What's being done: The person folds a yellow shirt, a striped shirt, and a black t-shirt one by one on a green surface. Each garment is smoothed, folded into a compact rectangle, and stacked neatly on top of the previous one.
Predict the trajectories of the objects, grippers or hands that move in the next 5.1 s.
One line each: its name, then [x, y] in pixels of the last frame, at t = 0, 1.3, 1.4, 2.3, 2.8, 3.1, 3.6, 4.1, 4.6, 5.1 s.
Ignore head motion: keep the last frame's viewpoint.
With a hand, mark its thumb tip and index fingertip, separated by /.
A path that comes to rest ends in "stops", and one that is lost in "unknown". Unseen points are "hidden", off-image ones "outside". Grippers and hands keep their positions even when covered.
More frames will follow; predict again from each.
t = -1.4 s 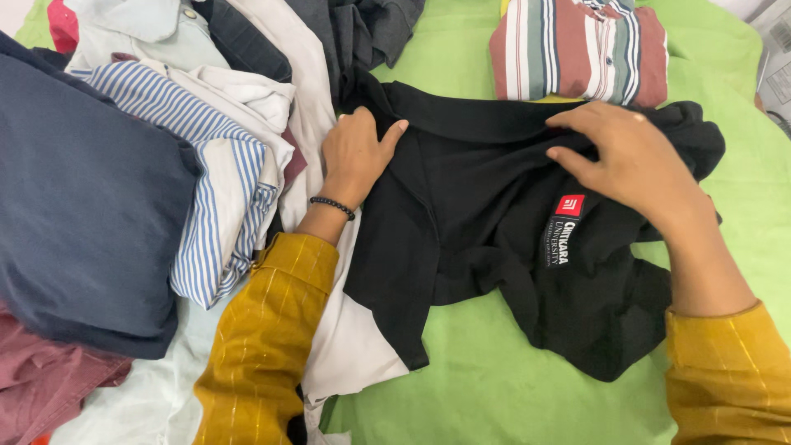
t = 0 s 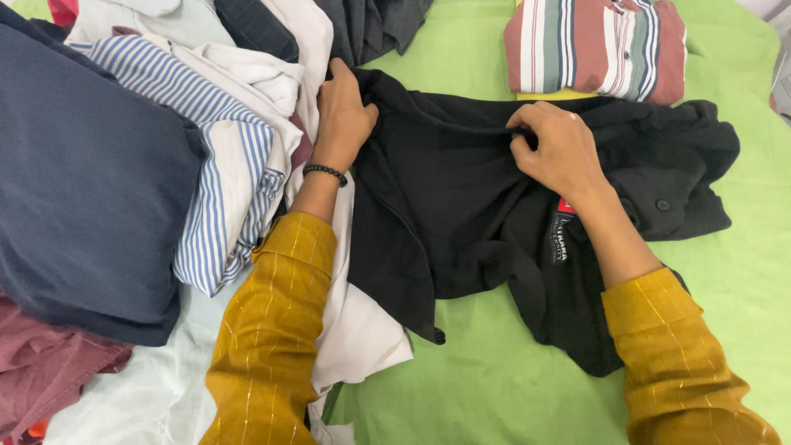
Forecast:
black t-shirt: [519, 204] [528, 198] [531, 199] [525, 205] [534, 188] [533, 190] [526, 225] [551, 88] [557, 202] [561, 224]
left hand: [369, 106]/[344, 75] [411, 232]/[430, 142] [382, 221]/[408, 133] [393, 106]/[393, 97] [417, 103]/[383, 65] [395, 119]/[386, 101] [398, 203]/[398, 170] [389, 51]/[402, 36] [391, 237]/[390, 211] [447, 120]/[444, 94]
right hand: [516, 137]/[515, 126] [478, 286]/[481, 240] [495, 310]/[489, 249] [634, 141]/[657, 115] [665, 81]/[669, 88] [656, 99]/[671, 87] [595, 238]/[611, 169] [669, 155]/[701, 85] [656, 319]/[650, 290] [664, 233]/[656, 214]

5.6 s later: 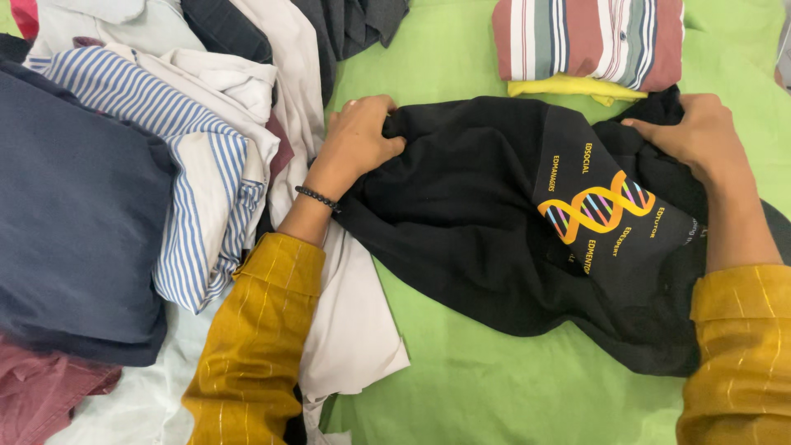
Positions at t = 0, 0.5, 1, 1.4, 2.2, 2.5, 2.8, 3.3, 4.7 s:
black t-shirt: [544, 222] [545, 206] [552, 219] [544, 220] [541, 197] [543, 196] [537, 203] [502, 191] [547, 198]
left hand: [398, 142]/[391, 114] [387, 117]/[377, 73] [368, 167]/[370, 140] [379, 159]/[388, 100] [359, 88]/[370, 67] [372, 69]/[354, 46] [356, 112]/[343, 82] [357, 75]/[360, 23] [443, 150]/[437, 109]
right hand: [630, 128]/[663, 122] [750, 73]/[749, 66] [685, 178]/[705, 152] [630, 188]/[637, 121] [726, 100]/[734, 92] [694, 83]/[703, 72] [564, 141]/[564, 116] [388, 96]/[374, 29] [667, 128]/[717, 83]

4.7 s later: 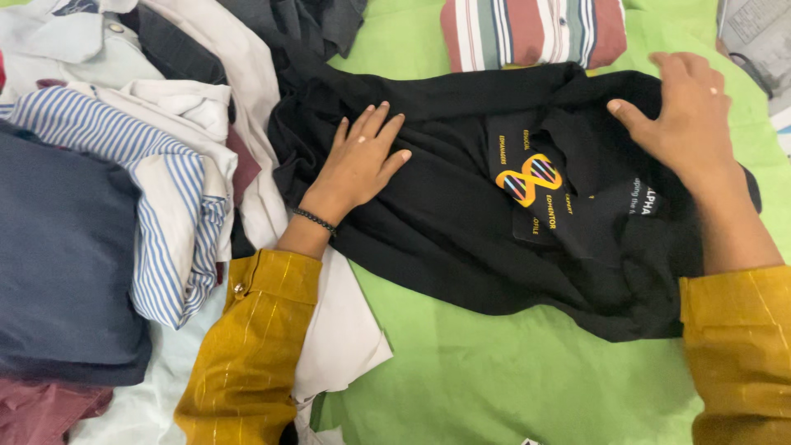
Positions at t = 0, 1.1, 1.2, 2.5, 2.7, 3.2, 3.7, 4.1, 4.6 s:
black t-shirt: [513, 192] [535, 184] [537, 184] [543, 174] [542, 168] [532, 176] [520, 183] [516, 187] [519, 171]
left hand: [407, 155]/[398, 115] [439, 116]/[442, 106] [486, 153]/[478, 148] [515, 302]/[516, 264] [497, 286]/[493, 271] [386, 246]/[396, 240] [269, 233]/[268, 198] [228, 251]/[250, 224] [253, 218]/[258, 212]
right hand: [618, 113]/[658, 66] [710, 128]/[752, 80] [697, 164]/[723, 142] [672, 188]/[701, 142] [545, 304]/[531, 248] [518, 284]/[515, 272] [520, 313]/[518, 299] [526, 318]/[526, 300] [531, 230]/[545, 229]

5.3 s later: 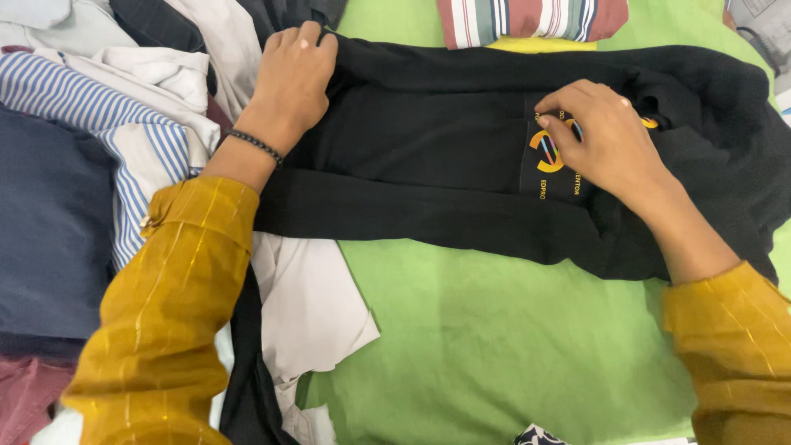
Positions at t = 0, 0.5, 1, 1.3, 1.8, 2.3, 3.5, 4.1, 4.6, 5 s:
black t-shirt: [513, 155] [514, 155] [515, 154] [506, 166] [501, 160] [502, 156] [496, 166] [501, 165] [506, 166] [510, 164]
left hand: [312, 77]/[325, 52] [332, 98]/[340, 32] [366, 54]/[362, 42] [470, 105]/[499, 73] [336, 112]/[347, 106] [310, 77]/[310, 61] [307, 117]/[316, 110] [420, 136]/[418, 87] [402, 136]/[393, 89] [402, 136]/[393, 89]
right hand: [543, 124]/[547, 112] [554, 92]/[562, 70] [536, 102]/[546, 87] [509, 101]/[512, 88] [529, 114]/[519, 97] [525, 127]/[525, 113] [501, 122]/[497, 110] [502, 133]/[497, 121] [655, 125]/[685, 84] [736, 120]/[753, 115]

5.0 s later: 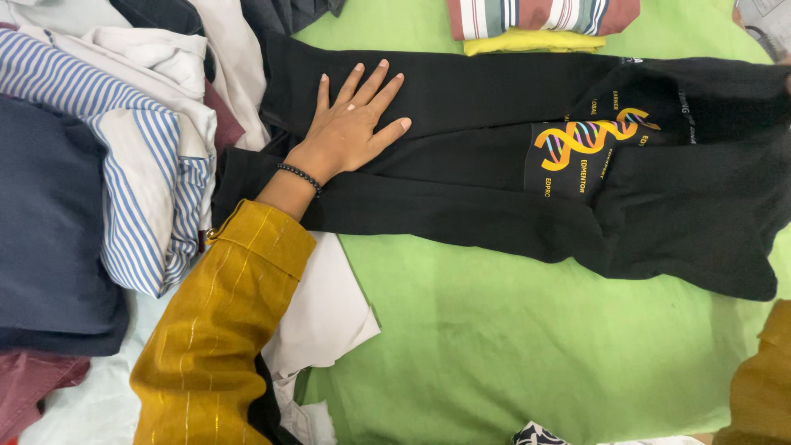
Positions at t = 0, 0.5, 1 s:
black t-shirt: [513, 158] [506, 150] [502, 142]
left hand: [406, 127]/[398, 78] [552, 153]/[580, 116] [703, 108]/[701, 97]
right hand: [736, 118]/[753, 114] [753, 145]/[753, 151] [704, 192]/[686, 180]

